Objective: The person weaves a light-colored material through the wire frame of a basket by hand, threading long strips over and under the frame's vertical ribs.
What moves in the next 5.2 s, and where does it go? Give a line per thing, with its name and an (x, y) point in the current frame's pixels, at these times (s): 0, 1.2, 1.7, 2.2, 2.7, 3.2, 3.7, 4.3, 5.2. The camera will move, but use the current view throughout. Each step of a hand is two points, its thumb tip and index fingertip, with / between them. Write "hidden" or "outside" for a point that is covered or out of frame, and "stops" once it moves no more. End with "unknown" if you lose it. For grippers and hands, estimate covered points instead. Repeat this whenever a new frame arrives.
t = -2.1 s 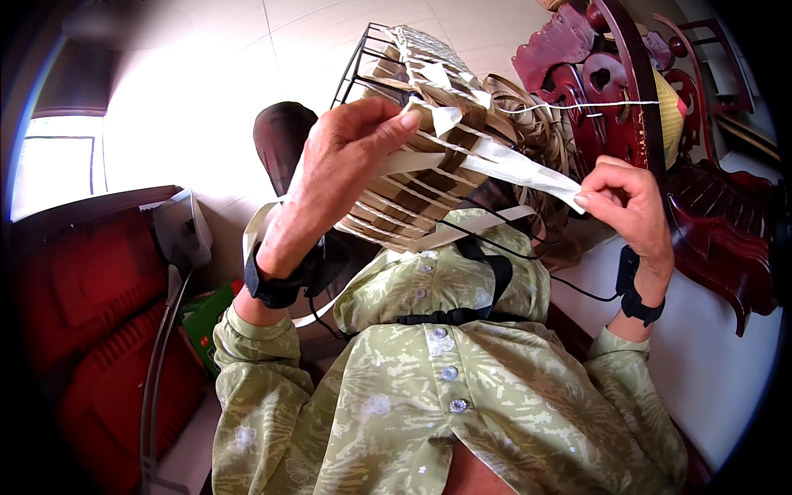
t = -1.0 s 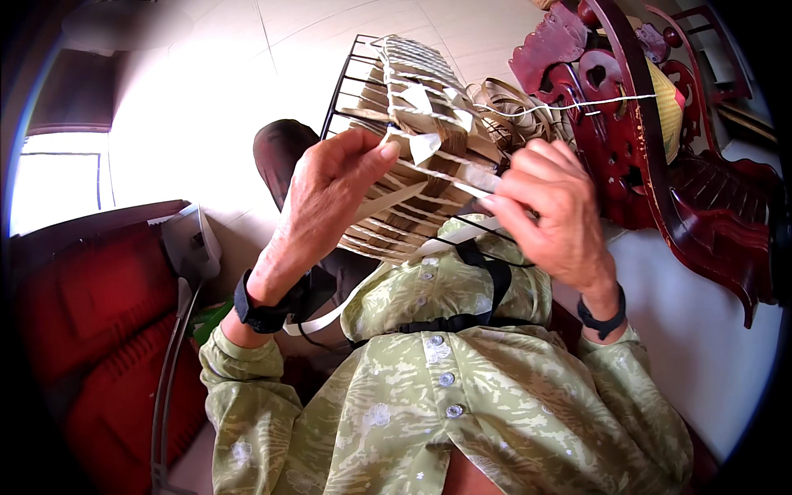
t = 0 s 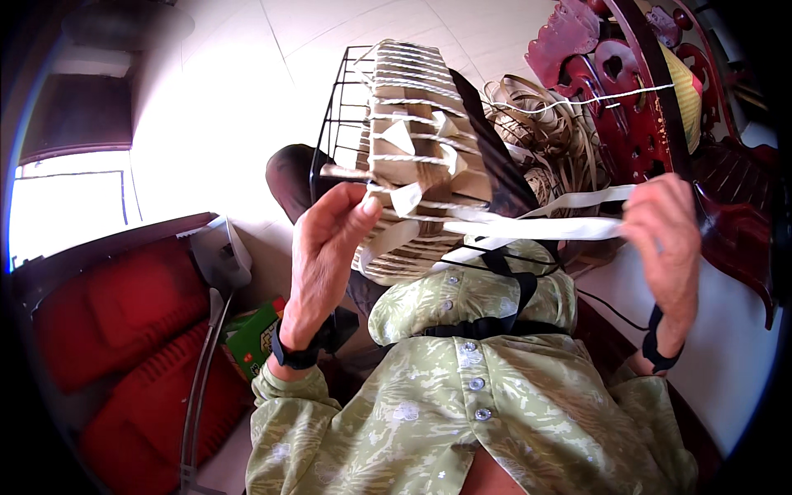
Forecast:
wire-frame woven basket: (415, 161) (405, 152) (398, 149) (400, 158) (386, 163) (404, 162) (393, 168) (369, 167) (377, 182)
long cream weaving strip: (544, 229) (561, 100) (584, 80) (421, 179) (552, 102) (580, 88) (404, 210) (562, 80) (319, 211)
left hand: (374, 200)/(382, 197) (364, 93)/(372, 114) (347, 101)/(360, 121) (354, 107)/(368, 126) (322, 113)/(347, 131) (329, 121)/(353, 132) (326, 130)/(349, 139) (288, 138)/(309, 140) (300, 178)/(336, 178)
right hand: (630, 221)/(639, 225) (624, 97)/(632, 98) (683, 108)/(686, 85) (483, 141)/(478, 110) (688, 121)/(688, 125) (693, 108)/(695, 94) (465, 138)/(470, 110) (747, 150)/(749, 157) (460, 121)/(464, 107)

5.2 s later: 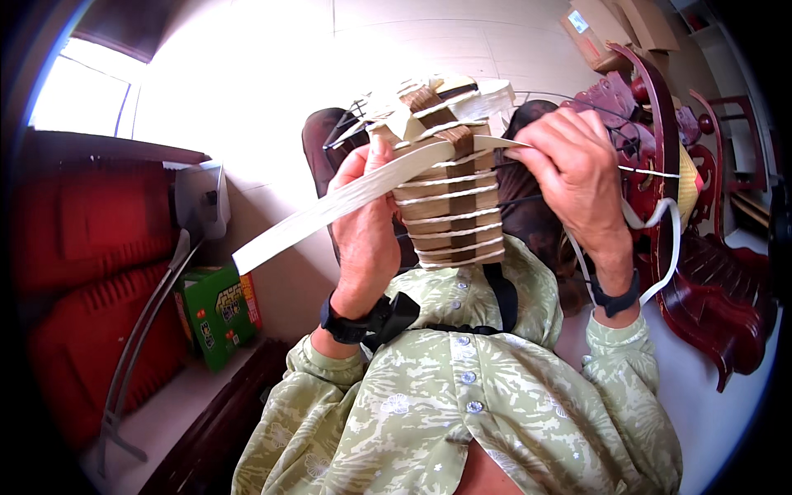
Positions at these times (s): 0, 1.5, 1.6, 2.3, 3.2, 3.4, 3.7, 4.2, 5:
wire-frame woven basket: (443, 173) (470, 194) (467, 198) (471, 185) stops
long cream weaving strip: (384, 179) (422, 177) (422, 177) (422, 153) (421, 211) (416, 171) (423, 219) (424, 239) (390, 276)
left hand: (371, 142)/(399, 156) (449, 297)/(453, 271) (419, 274)/(422, 251) (429, 214)/(426, 204) (410, 262)/(406, 236) (402, 266)/(394, 255) (388, 248)/(387, 247) (424, 306)/(410, 275) (409, 250)/(409, 256)
right hand: (528, 150)/(536, 140) (463, 153)/(476, 151) (454, 152)/(467, 150) (463, 126)/(472, 119) (431, 259)/(436, 250) (440, 251)/(422, 235) (404, 284)/(412, 271) (423, 287)/(427, 277) (411, 312)/(419, 328)

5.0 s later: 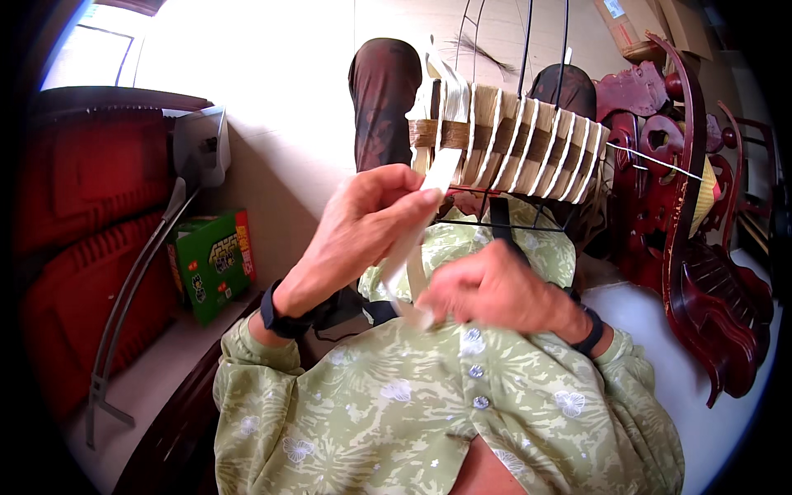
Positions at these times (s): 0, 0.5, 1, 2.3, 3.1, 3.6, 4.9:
long cream weaving strip: (415, 229) (427, 234) (433, 248) (426, 246) (403, 265) (449, 242) (544, 353)
left hand: (439, 201)/(436, 209) (423, 188)/(430, 206) (410, 321)/(393, 323) (402, 368)/(405, 349) (430, 192)/(443, 207) (486, 272)/(486, 268) (513, 164)/(517, 137)
right hand: (432, 274)/(438, 293) (421, 290)/(450, 295) (449, 183)/(448, 219) (479, 190)/(472, 233) (456, 391)/(459, 386) (556, 348)/(536, 343) (720, 272)/(717, 263)

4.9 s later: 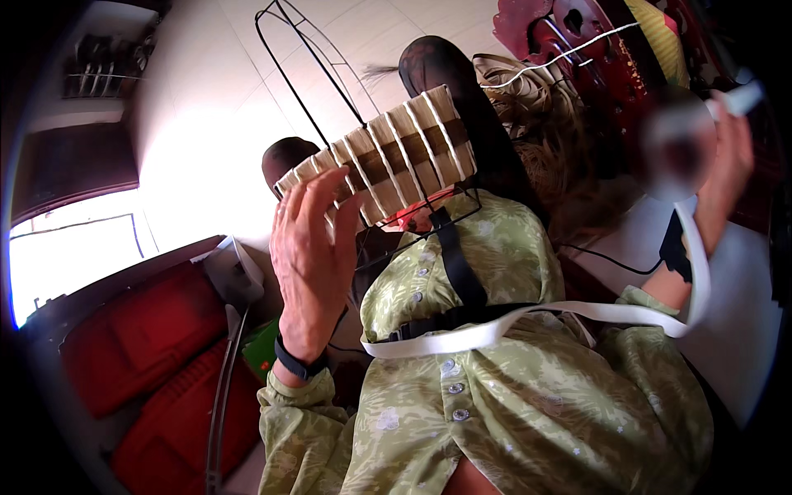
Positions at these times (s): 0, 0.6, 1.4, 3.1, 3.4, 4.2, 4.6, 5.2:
wire-frame woven basket: (384, 161) (386, 166) (372, 178) (373, 177) (382, 163) (375, 130) (383, 152) (394, 144)
long cream weaving strip: (594, 312) (441, 252) stops
long cream weaving strip: (298, 289) (298, 289) (298, 289) (298, 289) (298, 289) (396, 206) (501, 186) (499, 242)
left hand: (354, 204)/(343, 182) (326, 207)/(317, 200) (336, 188)/(329, 180) (291, 173)/(313, 159) (299, 154)/(325, 146) (310, 31)/(321, 33) (355, 20)/(355, 56) (332, 87)/(348, 101)
right hand: (717, 106)/(707, 98) (468, 127)/(464, 119) (378, 165)/(377, 153) (355, 147)/(347, 128) (368, 126)/(371, 108) (354, 143)/(447, 129) (477, 173)/(491, 170) (516, 282)/(511, 276)

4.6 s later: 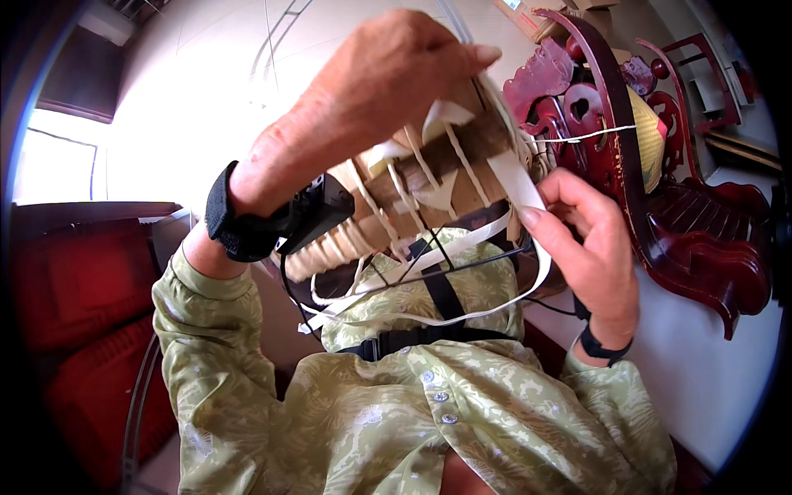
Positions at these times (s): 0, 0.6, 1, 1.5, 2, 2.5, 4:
wire-frame woven basket: (427, 173) (439, 170) (419, 165) (417, 165) (442, 157) (415, 151) (445, 143)
long cream weaving strip: (535, 229) (490, 277) (580, 264) (608, 171) (562, 198) (464, 194) (448, 188)
left hand: (490, 67)/(453, 87) (438, 104)/(424, 119) (417, 80)/(432, 63) (431, 110)/(423, 91) (413, 184)/(417, 133) (419, 166)/(418, 126) (401, 187)/(428, 154)
right hand: (527, 215)/(533, 216) (511, 309)/(504, 304) (587, 220)/(575, 229) (666, 202)/(667, 184) (643, 224)/(642, 176) (471, 213)/(491, 180) (471, 197)/(469, 184)

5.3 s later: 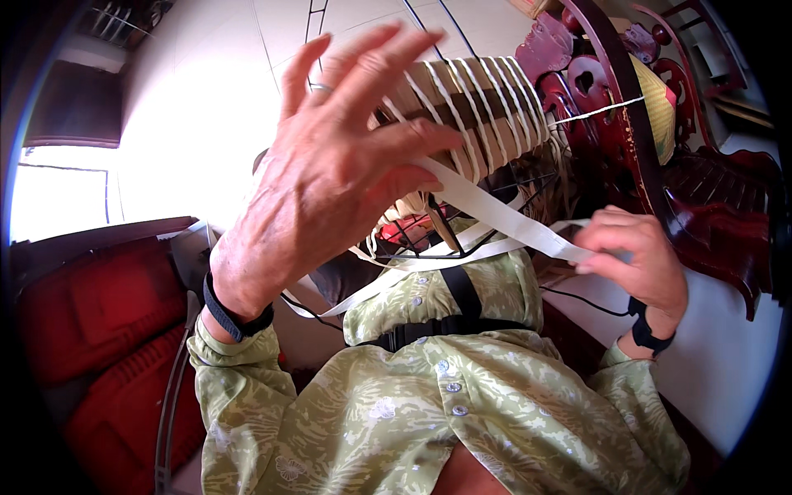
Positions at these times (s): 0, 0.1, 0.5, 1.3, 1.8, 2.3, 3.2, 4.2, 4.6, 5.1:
wire-frame woven basket: (464, 130) (464, 130) (464, 130) (464, 130) (464, 130) (464, 130) (464, 130) (427, 135) (453, 106) (460, 120)
long cream weaving strip: (520, 226) (545, 235) (634, 254) (566, 99) (586, 91) (597, 96) (479, 153) (499, 138) (464, 165) (453, 198)
left hand: (419, 176)/(446, 138) (431, 190)/(453, 163) (568, 276)/(562, 225) (534, 158)/(531, 102) (485, 135)/(508, 101) (441, 158)/(443, 131) (493, 64)/(459, 36) (402, 88)/(397, 74) (401, 99)/(392, 83) (410, 123)/(416, 100)
right hand: (586, 263)/(591, 255) (625, 276)/(627, 271) (690, 252)/(673, 252) (560, 118)/(540, 87) (553, 152)/(550, 87) (604, 124)/(580, 67) (479, 107)/(491, 103) (505, 108)/(510, 99) (471, 147)/(475, 151) (476, 200)/(489, 203)

